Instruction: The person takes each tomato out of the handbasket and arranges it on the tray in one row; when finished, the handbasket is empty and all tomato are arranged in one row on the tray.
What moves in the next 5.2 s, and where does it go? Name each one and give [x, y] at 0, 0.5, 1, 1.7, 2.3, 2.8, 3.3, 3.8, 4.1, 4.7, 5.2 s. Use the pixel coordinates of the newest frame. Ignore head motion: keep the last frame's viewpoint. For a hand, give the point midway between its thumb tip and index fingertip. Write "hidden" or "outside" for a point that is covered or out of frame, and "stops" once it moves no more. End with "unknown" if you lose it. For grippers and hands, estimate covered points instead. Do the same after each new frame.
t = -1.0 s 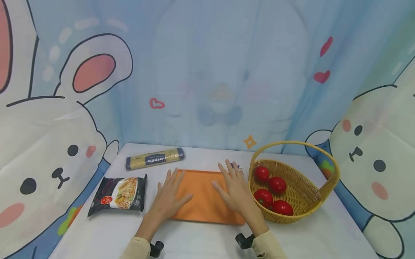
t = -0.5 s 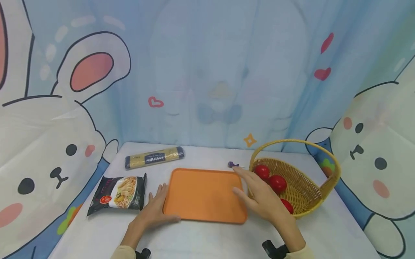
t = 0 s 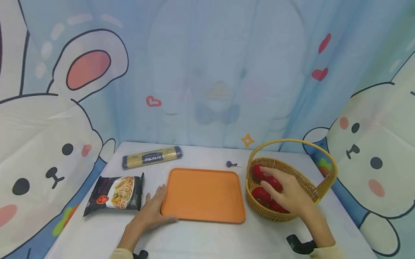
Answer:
red tomato: [258, 172] [258, 172] [258, 172] [259, 172] [263, 166] [261, 170] [244, 176] [217, 177] [204, 178] [184, 186] [179, 188]
right hand: [269, 175] [274, 163] [271, 165] [269, 171] [271, 164] [269, 166] [252, 171] [226, 173] [214, 176] [196, 181] [191, 184]

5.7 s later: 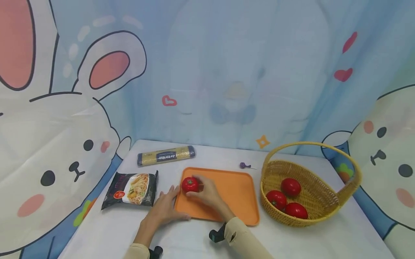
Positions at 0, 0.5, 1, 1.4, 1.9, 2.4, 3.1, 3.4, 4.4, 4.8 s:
red tomato: [276, 200] [276, 200] [276, 200] [276, 200] [276, 200] [275, 197] [280, 193] [279, 194] [272, 187] [271, 182]
right hand: [201, 182] [204, 182] [225, 186] [266, 181] [285, 183] [285, 187] [288, 187] [289, 191] [281, 184] [279, 179]

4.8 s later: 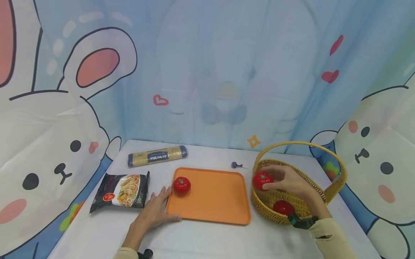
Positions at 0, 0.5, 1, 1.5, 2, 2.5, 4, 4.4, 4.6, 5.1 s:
red tomato: [263, 181] [253, 188] [233, 193] [218, 192] [208, 188] [204, 188] [201, 186] stops
right hand: [270, 178] [261, 183] [242, 189] [227, 187] [217, 184] [214, 184] [214, 178] [234, 188] [266, 188] [287, 169]

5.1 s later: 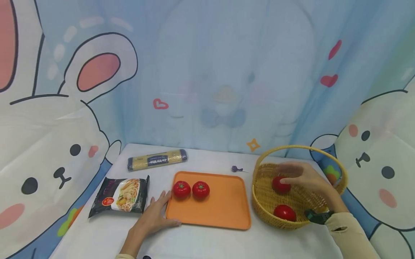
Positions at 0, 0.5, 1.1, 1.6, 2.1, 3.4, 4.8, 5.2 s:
red tomato: [281, 185] [281, 184] [279, 181] [275, 177] [268, 184] [224, 196] [219, 190] [219, 191]
right hand: [287, 172] [286, 180] [284, 179] [280, 173] [272, 179] [232, 190] [226, 187] [227, 186]

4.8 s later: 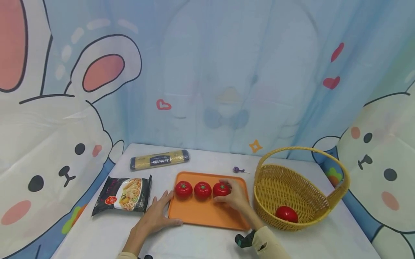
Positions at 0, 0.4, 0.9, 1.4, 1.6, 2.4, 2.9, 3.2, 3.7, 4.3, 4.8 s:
red tomato: [286, 214] [286, 214] [286, 214] [286, 214] [287, 213] [280, 184] [280, 184] [279, 184] [278, 190] [276, 194] [263, 194]
right hand: [228, 188] [228, 187] [241, 190] [287, 199] [286, 192] [292, 167] [287, 175] [286, 182] [283, 186] [282, 191] [269, 191]

